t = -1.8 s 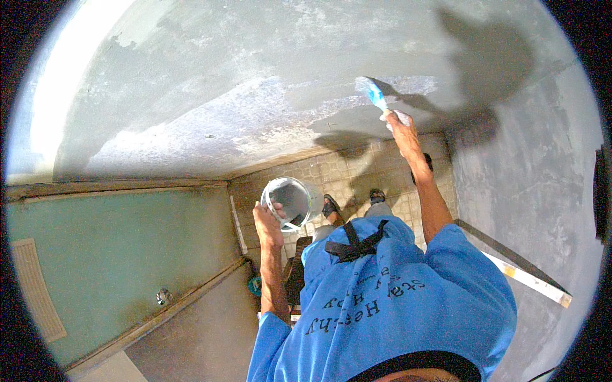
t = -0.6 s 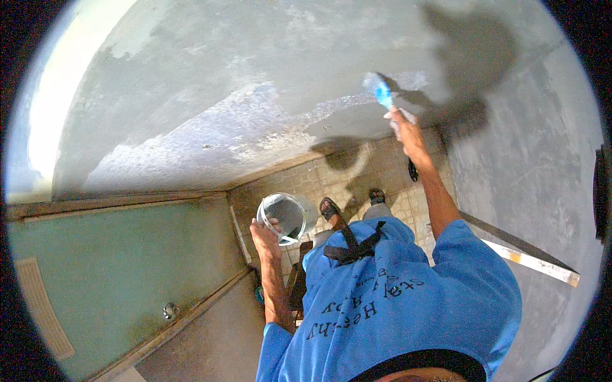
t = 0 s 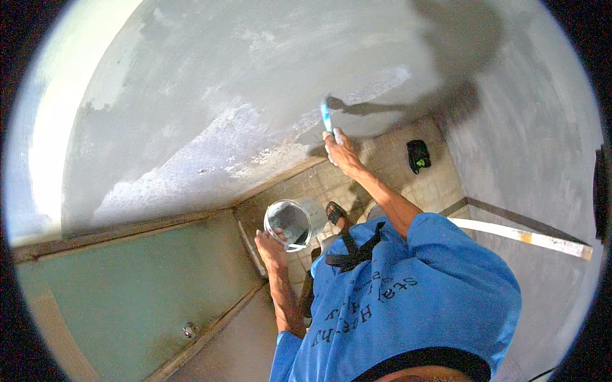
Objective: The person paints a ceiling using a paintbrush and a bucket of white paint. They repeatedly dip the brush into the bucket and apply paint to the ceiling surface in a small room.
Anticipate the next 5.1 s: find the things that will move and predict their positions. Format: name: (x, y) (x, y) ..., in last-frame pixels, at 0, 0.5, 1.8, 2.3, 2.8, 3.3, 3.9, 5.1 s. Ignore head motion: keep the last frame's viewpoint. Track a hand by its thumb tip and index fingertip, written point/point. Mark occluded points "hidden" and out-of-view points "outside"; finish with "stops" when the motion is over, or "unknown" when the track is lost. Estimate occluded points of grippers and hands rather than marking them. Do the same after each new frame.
blue and white paintbrush: (327, 117) (393, 88) (416, 83) (350, 110) (405, 87) (364, 105) (392, 94) (377, 102)
right hand: (326, 132)/(330, 138) (399, 99)/(397, 107) (420, 94)/(423, 98) (358, 125)/(364, 122) (412, 99)/(417, 96) (358, 119)/(365, 115) (397, 106)/(402, 105) (383, 112)/(387, 110)

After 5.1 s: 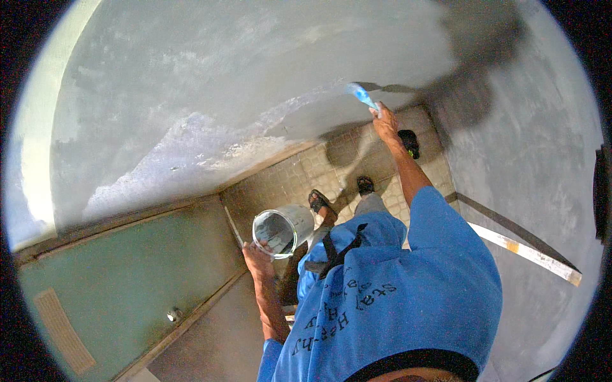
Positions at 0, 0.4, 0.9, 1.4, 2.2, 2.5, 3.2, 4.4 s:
blue and white paintbrush: (364, 96) (336, 109) (321, 107) (370, 93) (376, 86) (352, 98) (383, 90) (338, 103)
right hand: (370, 109)/(375, 105) (332, 124)/(338, 122) (335, 121)/(339, 116) (362, 113)/(370, 103) (382, 105)/(384, 93) (344, 117)/(355, 104) (391, 111)/(394, 102) (344, 121)/(344, 107)

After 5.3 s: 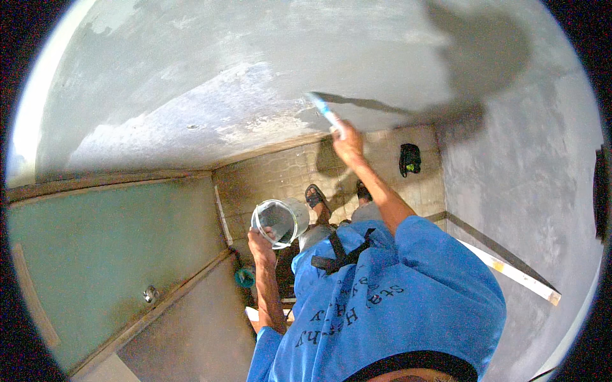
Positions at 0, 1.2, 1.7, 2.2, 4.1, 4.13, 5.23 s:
blue and white paintbrush: (326, 111) (344, 114) (319, 128) (363, 116) (341, 117) (332, 116) (371, 108)
right hand: (334, 132)/(335, 119) (352, 128)/(350, 115) (330, 142)/(333, 140) (356, 130)/(356, 131) (337, 131)/(336, 134) (328, 131)/(327, 134) (362, 117)/(355, 122)

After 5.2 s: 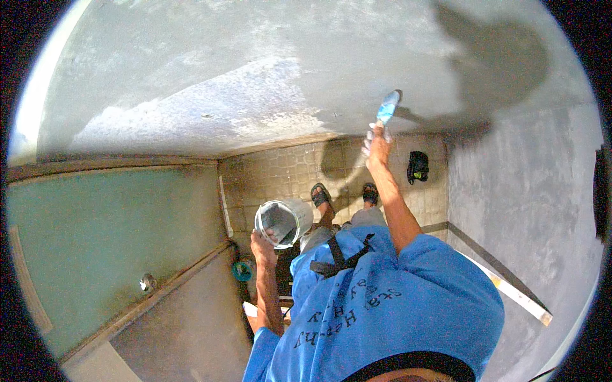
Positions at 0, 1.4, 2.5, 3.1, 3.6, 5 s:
blue and white paintbrush: (385, 112) (330, 153) (292, 256) (280, 229) (273, 214) (281, 196)
small paint bucket: (282, 223) (282, 222) (283, 276) (278, 266) (268, 244) (260, 213)
left hand: (254, 232)/(264, 230) (255, 223)/(268, 221) (235, 273)/(266, 252) (230, 260)/(260, 243) (241, 234)/(265, 219) (224, 204)/(242, 196)
right hand: (375, 121)/(368, 126) (338, 170)/(341, 157) (299, 256)/(304, 237) (266, 221)/(270, 216) (282, 216)/(281, 205) (308, 191)/(289, 193)

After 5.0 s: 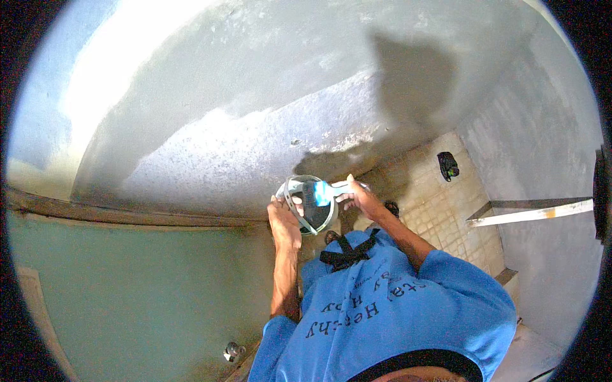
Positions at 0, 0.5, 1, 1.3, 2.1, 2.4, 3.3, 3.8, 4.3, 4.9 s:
blue and white paintbrush: (328, 192) (344, 183) (340, 145) (328, 126) (308, 131) (272, 157) (367, 107) (411, 89) (349, 103) (390, 80)
small paint bucket: (309, 204) (324, 204) (326, 202) (310, 206) (300, 229) (298, 237) (299, 234) (302, 236) stops
left hand: (271, 200)/(289, 192) (277, 204)/(296, 197) (275, 204)/(292, 196) (271, 204)/(286, 199) (261, 230)/(275, 226) (259, 243)/(272, 236) (259, 240)/(273, 235) (259, 240)/(273, 234) (261, 241)/(274, 235) (264, 240)/(278, 236)
right hand: (352, 178)/(335, 189) (366, 175)/(355, 176) (363, 157)/(357, 151) (344, 144)/(339, 137) (318, 159)/(311, 157) (288, 184)/(280, 182) (368, 131)/(363, 129) (416, 115)/(415, 113) (355, 127)/(350, 123) (390, 99)/(388, 92)

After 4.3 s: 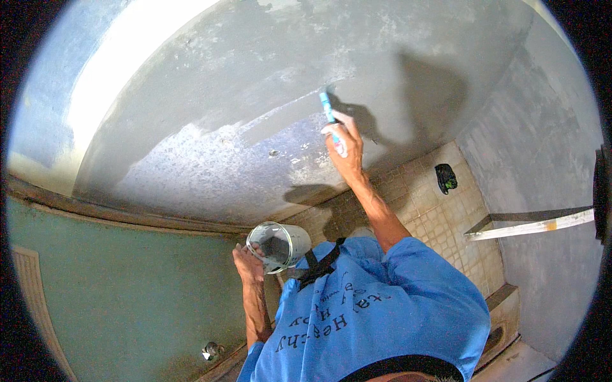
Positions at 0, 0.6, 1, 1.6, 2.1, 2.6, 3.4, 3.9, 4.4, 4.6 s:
blue and white paintbrush: (329, 113) (366, 92) (341, 90) (325, 79) (338, 61) (367, 60) (324, 106) (271, 128) (244, 149) (257, 142)
right hand: (333, 136)/(328, 130) (366, 109)/(364, 103) (353, 107)/(351, 100) (338, 94)/(335, 84) (344, 76)/(341, 67) (367, 80)/(366, 70) (330, 132)/(321, 127) (286, 148)/(280, 140) (256, 175)/(246, 168) (270, 162)/(264, 156)

